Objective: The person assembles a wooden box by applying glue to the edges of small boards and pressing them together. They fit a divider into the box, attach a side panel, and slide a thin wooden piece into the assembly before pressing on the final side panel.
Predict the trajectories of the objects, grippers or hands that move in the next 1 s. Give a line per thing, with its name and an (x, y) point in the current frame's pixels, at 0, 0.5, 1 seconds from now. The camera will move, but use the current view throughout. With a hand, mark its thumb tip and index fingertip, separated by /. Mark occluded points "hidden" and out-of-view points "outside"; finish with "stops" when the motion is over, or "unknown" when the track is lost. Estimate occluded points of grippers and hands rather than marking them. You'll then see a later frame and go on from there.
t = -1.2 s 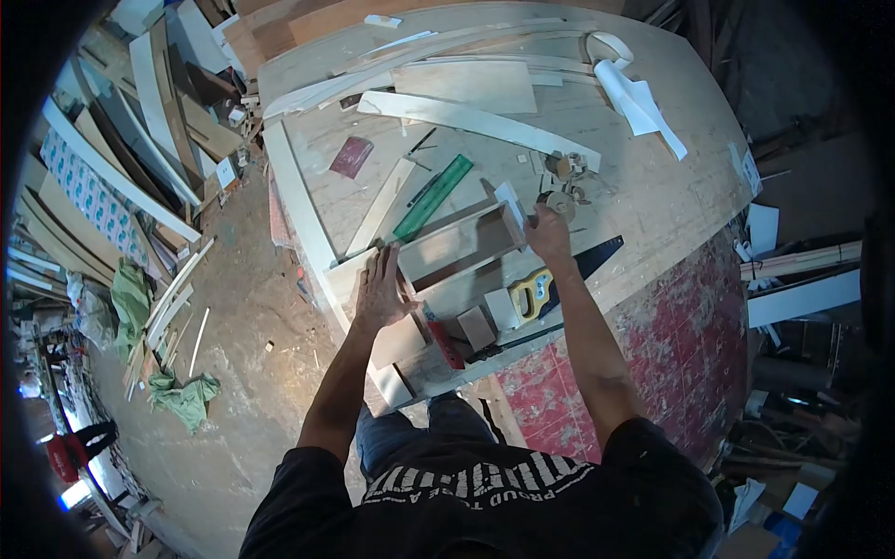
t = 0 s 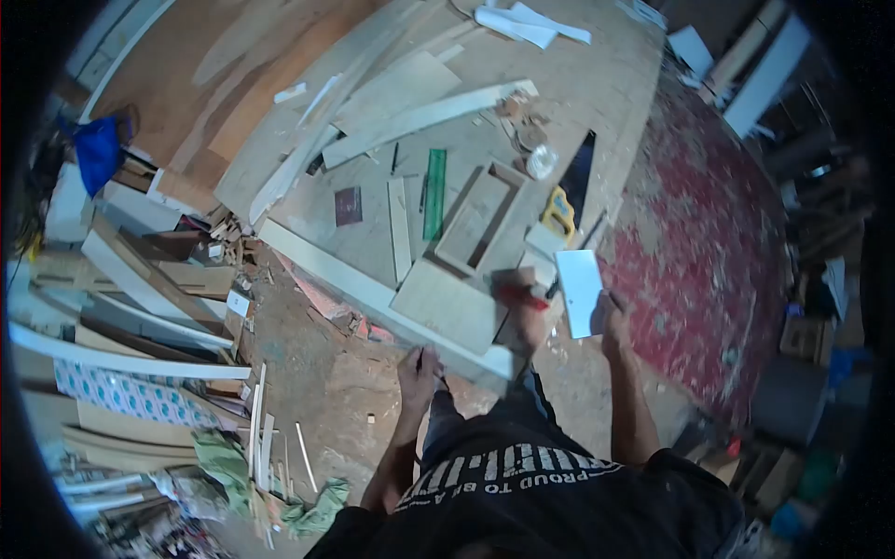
small white rectangular panel: (579, 292) (486, 402) (472, 387)
right hand: (605, 290)/(603, 301) (512, 396)/(506, 403) (493, 389)/(490, 387)

